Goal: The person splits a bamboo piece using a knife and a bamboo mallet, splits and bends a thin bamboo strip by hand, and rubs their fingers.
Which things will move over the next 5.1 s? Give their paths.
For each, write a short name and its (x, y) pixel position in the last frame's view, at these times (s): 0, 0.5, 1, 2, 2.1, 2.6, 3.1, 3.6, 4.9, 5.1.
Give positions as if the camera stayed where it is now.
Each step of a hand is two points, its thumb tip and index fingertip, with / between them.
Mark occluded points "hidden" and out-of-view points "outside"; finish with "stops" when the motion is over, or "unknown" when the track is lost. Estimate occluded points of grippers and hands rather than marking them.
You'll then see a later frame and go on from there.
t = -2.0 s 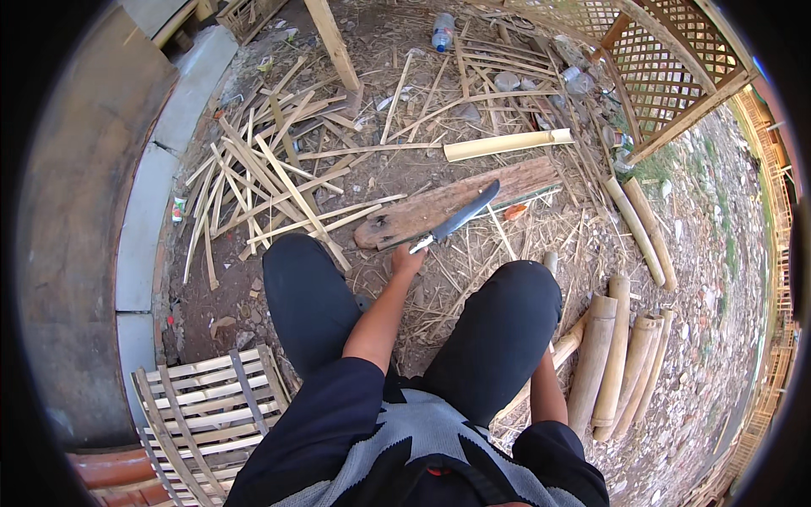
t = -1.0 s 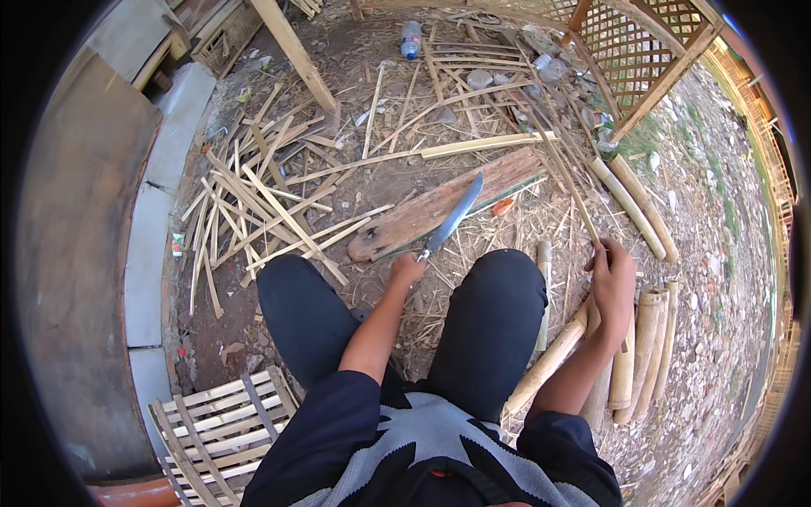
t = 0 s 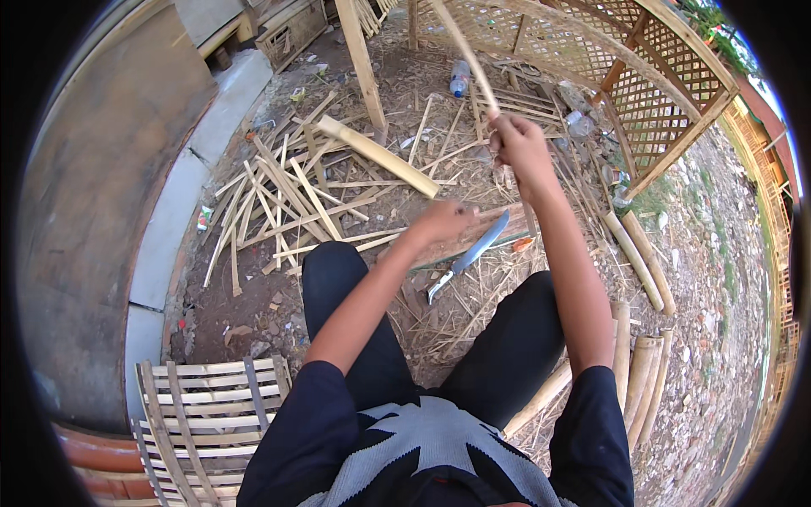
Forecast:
long thin bamboo strip: (495, 117) (426, 159) (412, 149) (379, 131) (380, 132) (371, 133) (372, 131) (372, 127) (386, 127) (383, 127)
left hand: (476, 214)/(462, 222) (412, 145)/(435, 156) (411, 146)/(422, 146) (388, 141)/(396, 145) (389, 140)/(399, 146) (386, 138)/(388, 148) (380, 139)/(387, 148) (392, 141)/(395, 152) (429, 154)/(431, 158) (432, 155)/(434, 156)
right hand: (488, 120)/(482, 132) (430, 181)/(419, 197) (422, 198)/(427, 211) (428, 190)/(426, 203) (428, 189)/(424, 202) (427, 192)/(425, 200) (435, 187)/(429, 195) (436, 192)/(437, 194) (453, 179)/(465, 170) (454, 174)/(466, 167)

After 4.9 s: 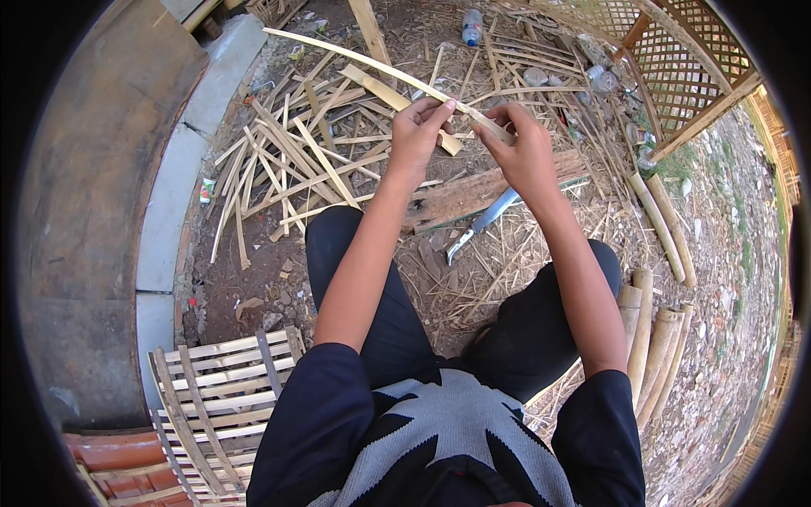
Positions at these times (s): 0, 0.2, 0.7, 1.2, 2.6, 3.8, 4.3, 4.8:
long thin bamboo strip: (400, 75) (398, 75) (401, 67) (400, 62) (401, 67) (414, 111) (422, 132) (425, 132)
left hand: (453, 103)/(455, 108) (457, 104)/(458, 106) (462, 108)/(462, 109) (464, 110)/(461, 114) (454, 102)/(456, 98) (440, 132)/(435, 131) (438, 129)/(431, 131) (422, 94)/(440, 123)
right hand: (482, 131)/(494, 121) (483, 125)/(496, 118) (482, 124)/(495, 126) (484, 122)/(491, 129) (475, 132)/(481, 133) (454, 251)/(467, 257) (450, 243)/(464, 246) (458, 237)/(461, 242)

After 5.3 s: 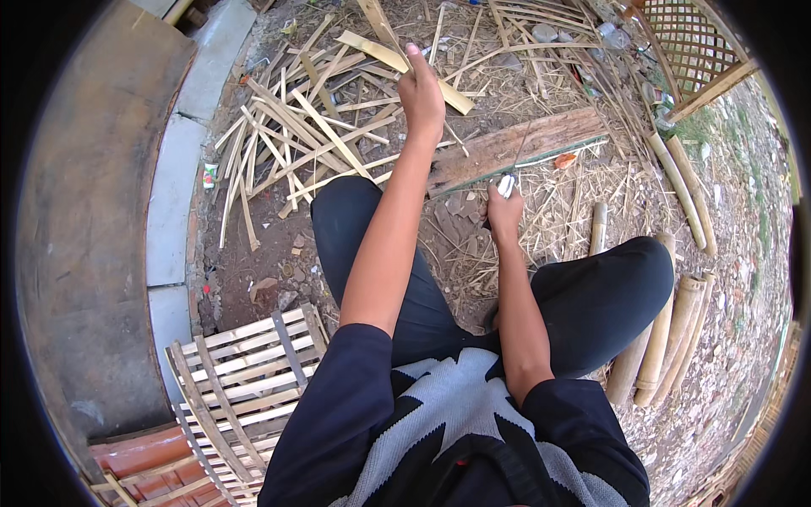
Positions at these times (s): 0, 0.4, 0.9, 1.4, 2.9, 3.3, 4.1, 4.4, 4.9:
large knife with metal handle: (516, 162) (465, 156) (464, 156) (457, 171) (504, 161) (488, 180) (483, 191) stops
long thin bamboo strip: (428, 99) (408, 75) (411, 81) (407, 88) (410, 106) (405, 106) (434, 95) (449, 85) (491, 70)
left hand: (409, 46)/(424, 88) (398, 53)/(426, 85) (415, 53)/(439, 91) (382, 67)/(413, 85) (385, 69)/(406, 77) (374, 74)/(392, 82) (338, 60)/(360, 80) (321, 62)/(342, 78) (324, 64)/(346, 76)
right hand: (493, 186)/(494, 189) (460, 201)/(467, 204) (460, 199)/(470, 205) (454, 210)/(465, 208) (477, 195)/(482, 202) (466, 210)/(475, 217) (490, 191)/(489, 188) (590, 130)/(567, 119) (635, 86)/(622, 88)

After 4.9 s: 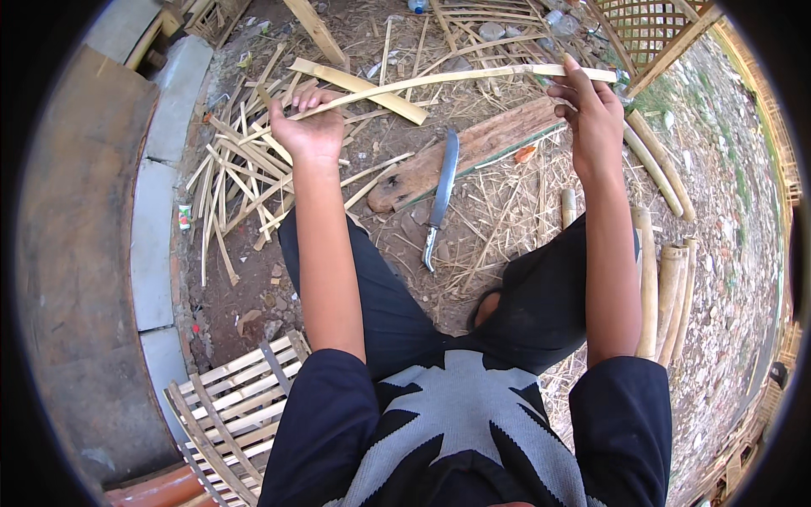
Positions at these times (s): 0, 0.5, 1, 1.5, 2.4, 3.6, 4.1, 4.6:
long thin bamboo strip: (424, 80) (422, 83) (426, 76) (421, 82) (396, 100) (401, 100) (425, 86) (438, 84)
left hand: (272, 98)/(293, 107) (283, 91)/(304, 96) (305, 74)/(326, 77) (322, 68)/(354, 76) (330, 81)/(372, 92) (294, 101)/(361, 94) (319, 78)/(352, 71) (333, 72)/(351, 76)
right hand: (570, 66)/(559, 71) (576, 85)/(566, 88) (579, 84)/(568, 86) (549, 88)/(538, 96) (482, 121)/(490, 120) (538, 110)/(526, 122) (543, 107)/(528, 105) (561, 100)/(546, 99)

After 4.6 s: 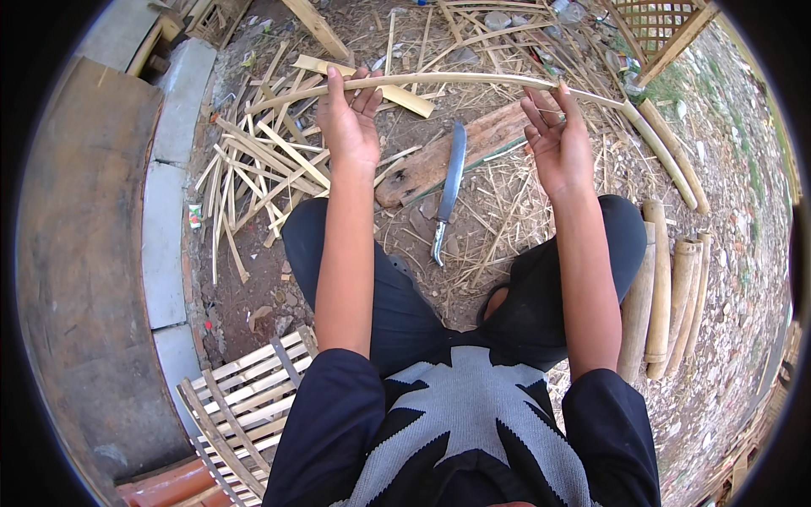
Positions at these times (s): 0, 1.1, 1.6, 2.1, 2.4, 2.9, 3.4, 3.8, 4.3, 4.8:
long thin bamboo strip: (435, 77) (433, 71) (433, 71) (428, 74) (434, 73) (437, 71) (438, 72) (437, 76) (431, 80) (387, 71)
left hand: (326, 71)/(346, 73) (367, 66)/(381, 71) (355, 66)/(368, 72) (351, 67)/(372, 74) (351, 69)/(370, 75) (341, 72)/(350, 74) (343, 70)/(353, 75) (348, 75)/(355, 73) (396, 73)/(406, 83) (363, 73)/(374, 77)
right hand: (564, 89)/(550, 89) (563, 91)/(551, 91) (559, 92)/(545, 94) (555, 94)/(539, 94) (560, 93)/(543, 93) (559, 93)/(546, 94) (565, 98)/(547, 90) (557, 95)/(540, 84) (540, 97)/(525, 87) (512, 100)/(499, 92)

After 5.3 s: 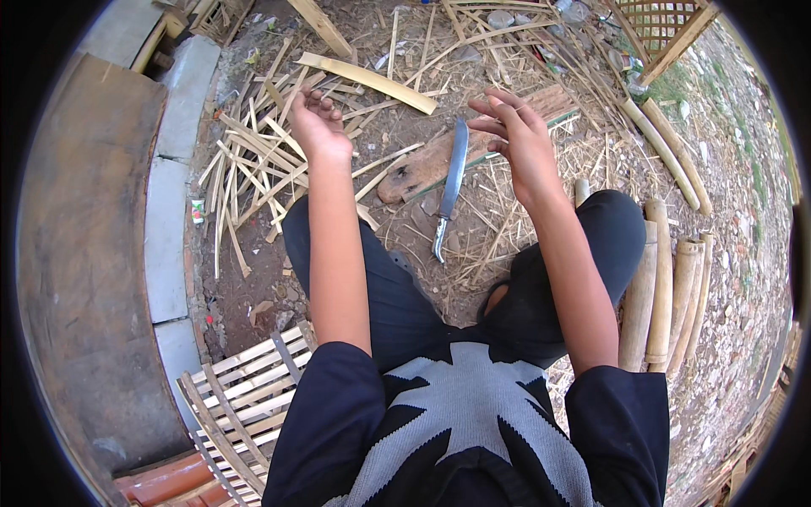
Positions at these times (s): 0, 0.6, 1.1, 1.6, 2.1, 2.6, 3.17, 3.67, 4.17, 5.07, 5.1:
left hand: (298, 94)/(307, 88) (332, 84)/(339, 87) (326, 88)/(335, 88) (348, 79)/(361, 79) (451, 88)/(457, 86) (476, 115)/(475, 111) (478, 120)/(474, 123) (475, 120)/(475, 116) (478, 124)/(476, 123) (445, 120)/(451, 97) (444, 118)/(453, 97)
right hand: (498, 101)/(487, 95) (469, 118)/(468, 115) (466, 120)/(470, 102) (461, 116)/(470, 74) (443, 124)/(453, 89) (510, 81)/(458, 88) (534, 79)/(483, 76) (533, 78)/(482, 77) (522, 77)/(472, 82) (435, 125)/(447, 97) (440, 120)/(448, 95)

